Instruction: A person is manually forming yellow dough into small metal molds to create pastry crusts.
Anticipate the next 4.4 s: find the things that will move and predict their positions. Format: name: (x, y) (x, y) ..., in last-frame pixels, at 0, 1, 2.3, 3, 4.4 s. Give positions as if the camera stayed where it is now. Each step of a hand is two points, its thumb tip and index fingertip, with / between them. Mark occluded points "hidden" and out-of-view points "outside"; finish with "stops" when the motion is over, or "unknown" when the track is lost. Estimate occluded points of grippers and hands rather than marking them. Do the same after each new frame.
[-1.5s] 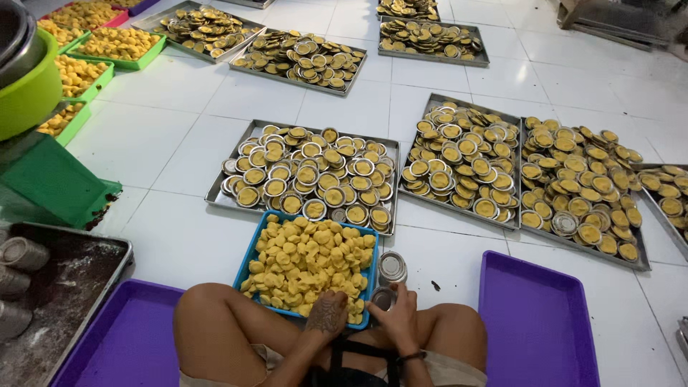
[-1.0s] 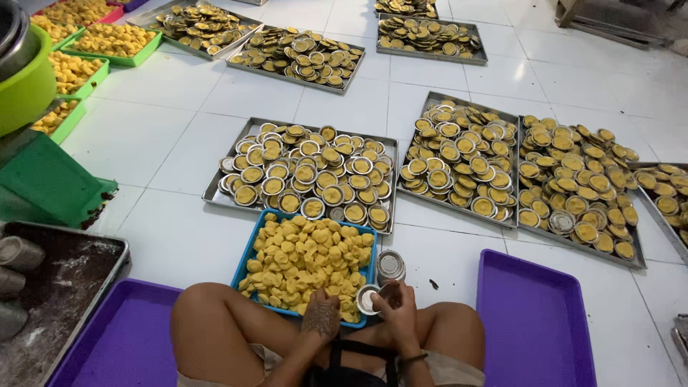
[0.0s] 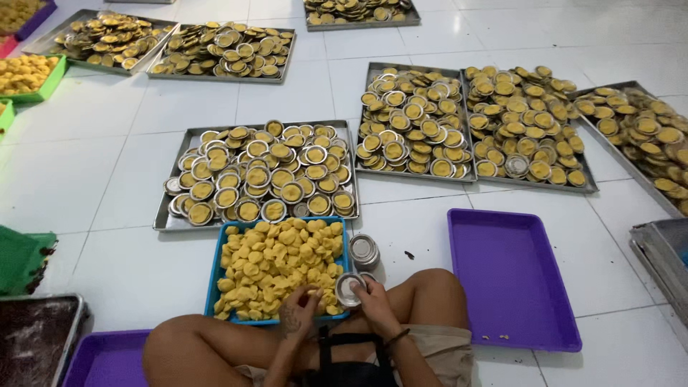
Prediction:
small round metal mold: (350, 288) (338, 301) (302, 184) (297, 166) (297, 166)
yellow dough piece: (314, 292) (337, 300) (303, 184) hidden hidden
left hand: (320, 290)/(318, 289) (332, 293)/(333, 299) (326, 286)/(323, 276) (315, 292)/(319, 304) (323, 304)/(324, 301)
right hand: (351, 281)/(347, 283) (339, 290)/(333, 295) (357, 299)/(367, 277) (354, 301)/(369, 279) (344, 296)/(364, 272)

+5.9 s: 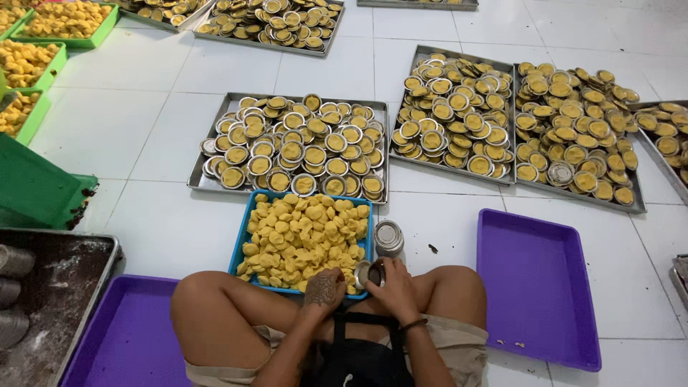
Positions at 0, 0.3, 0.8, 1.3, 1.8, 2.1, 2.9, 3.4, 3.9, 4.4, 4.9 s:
small round metal mold: (376, 275) (377, 273) (364, 287) (369, 271) (361, 279) (361, 280) (359, 279) (361, 280) stops
yellow dough piece: hidden hidden (344, 283) (347, 267) (359, 278) (360, 280) (359, 279) (361, 281) stops
left hand: (343, 283)/(341, 280) (343, 286)/(342, 280) (347, 278)/(346, 268) (347, 264)/(347, 255) (364, 282)/(362, 273) (359, 280)/(357, 282) (354, 271)/(348, 281) (358, 273)/(349, 286) (359, 278)/(349, 287) stops
right hand: (365, 281)/(377, 263) (367, 278)/(376, 265) (364, 283)/(371, 279) (373, 269)/(374, 269) (366, 269)/(373, 281) (364, 269)/(361, 273) (380, 263)/(375, 269) (377, 264)/(373, 271) (374, 266)/(374, 277) (367, 271)/(370, 276) (363, 275)/(366, 280)

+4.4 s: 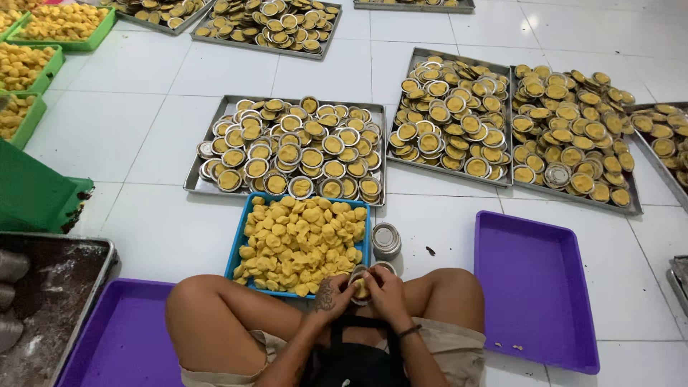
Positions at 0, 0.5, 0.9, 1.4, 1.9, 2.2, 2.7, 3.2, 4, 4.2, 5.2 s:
small round metal mold: (361, 287) (360, 287) (361, 287) (355, 272) (343, 272) (291, 153) hidden hidden hidden hidden hidden
small round metal mold: hidden hidden hidden (386, 269) (378, 273) (377, 273) (379, 273) (386, 266) (364, 269) (370, 262) (351, 280)
yellow dough piece: (361, 288) (360, 288) (362, 288) (355, 272) (344, 273) (291, 153) hidden hidden hidden hidden hidden
yellow dough piece: hidden hidden hidden hidden hidden hidden hidden hidden (335, 261) (345, 257) (349, 281)
left hand: (357, 284)/(349, 292) (357, 284)/(350, 291) (359, 284)/(350, 291) (351, 270)/(348, 279) (338, 265)/(337, 276) (337, 257)/(334, 248) (345, 291)/(348, 273) (344, 287)/(344, 278) (342, 259)/(343, 257) (346, 262)/(346, 250) (349, 266)/(349, 271)
right hand: (365, 274)/(368, 279) (361, 278)/(364, 283) (362, 277)/(366, 283) (359, 269)/(364, 276) (375, 276)/(375, 261) (372, 286)/(378, 260) (374, 284)/(385, 260) (364, 269)/(392, 254) (370, 264)/(364, 268) (377, 260)/(370, 260) (349, 269)/(348, 275)

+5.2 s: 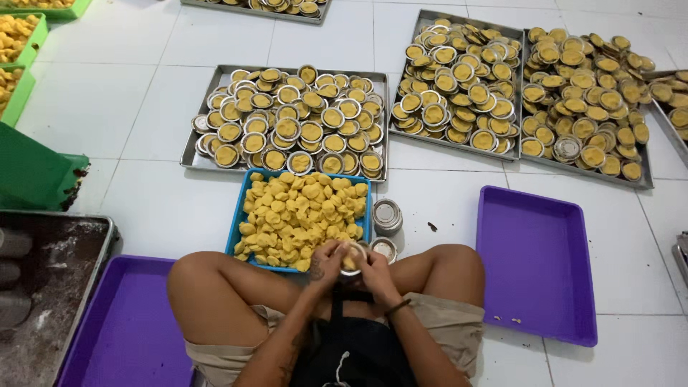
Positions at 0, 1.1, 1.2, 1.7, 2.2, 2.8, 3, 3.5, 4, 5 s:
small round metal mold: (351, 258) (288, 155) stops
small round metal mold: (383, 250) (381, 251) (381, 251) (381, 249) (382, 246) (377, 250) (361, 252) (355, 254) (355, 260) (347, 250)
yellow dough piece: (349, 259) (288, 155) stops
yellow dough piece: hidden hidden hidden hidden hidden hidden hidden (344, 252) (354, 263) (347, 250)
left hand: (349, 244)/(349, 248) (357, 253)/(357, 244) (355, 253)/(356, 243) (357, 252)/(357, 248) (357, 258)/(359, 252) (361, 261)/(361, 255) (357, 258)/(358, 250) (342, 247)/(340, 237) (355, 248)/(351, 253) (342, 244)/(336, 255)
right hand: (349, 247)/(348, 253) (377, 267)/(386, 239) (377, 265)/(388, 239) (372, 261)/(389, 238) (369, 256)/(390, 238) (381, 243)/(381, 245) (361, 256)/(367, 244) (353, 255)/(351, 245) (363, 245)/(356, 245) (368, 242)/(372, 242)

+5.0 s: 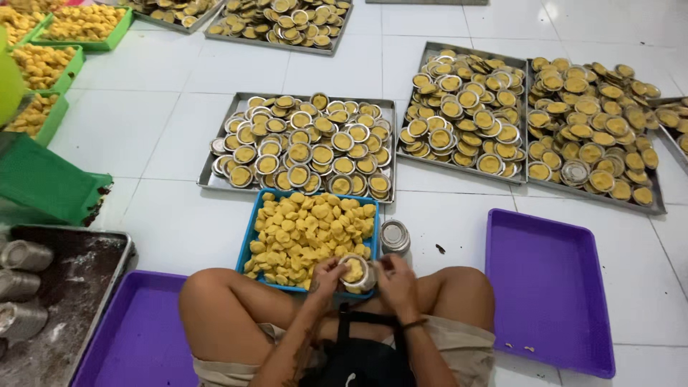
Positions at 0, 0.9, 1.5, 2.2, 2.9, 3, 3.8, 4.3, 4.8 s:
small round metal mold: (354, 270) (294, 152) stops
small round metal mold: hidden (387, 270) (389, 268) (371, 270) (361, 273) stops
yellow dough piece: (354, 270) (293, 152) stops
yellow dough piece: hidden hidden hidden (353, 265) (359, 272) (361, 271) (362, 273) (363, 275) (358, 269)
left hand: (349, 263)/(342, 274) (357, 288)/(358, 287) (360, 293)/(358, 287) (359, 268)/(355, 257) (367, 272)/(362, 259) (369, 271)/(357, 252) (367, 271)/(360, 261) (365, 276)/(360, 265) (364, 264)/(358, 262)
right hand: (374, 262)/(379, 262) (378, 281)/(393, 255) (375, 276)/(398, 254) (377, 265)/(380, 273) (369, 269)/(372, 275) (371, 268)/(370, 273) (362, 272)/(370, 276) (361, 274)/(364, 260) (366, 259)/(367, 256)

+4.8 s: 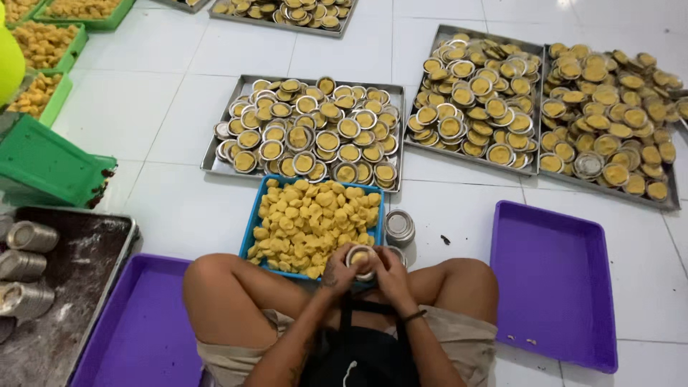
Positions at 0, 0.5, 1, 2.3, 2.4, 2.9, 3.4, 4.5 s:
small round metal mold: (361, 260) (357, 259) (336, 201) hidden hidden hidden hidden hidden
small round metal mold: (396, 257) (396, 257) (387, 260) (385, 255) (384, 255) (381, 257) stops
yellow dough piece: (360, 259) (357, 260) (336, 201) hidden hidden hidden hidden hidden
left hand: (366, 254)/(361, 252) (358, 252)/(359, 256) (342, 245)/(337, 221) (335, 261)/(324, 243) (335, 260)/(325, 244) (336, 259)/(326, 245) (330, 252)/(330, 246) (340, 254)/(343, 253)
right hand: (369, 249)/(370, 247) (366, 258)/(367, 263) (377, 276)/(381, 247) (370, 261)/(392, 239) (369, 264)/(390, 237) (367, 265)/(384, 240) stops

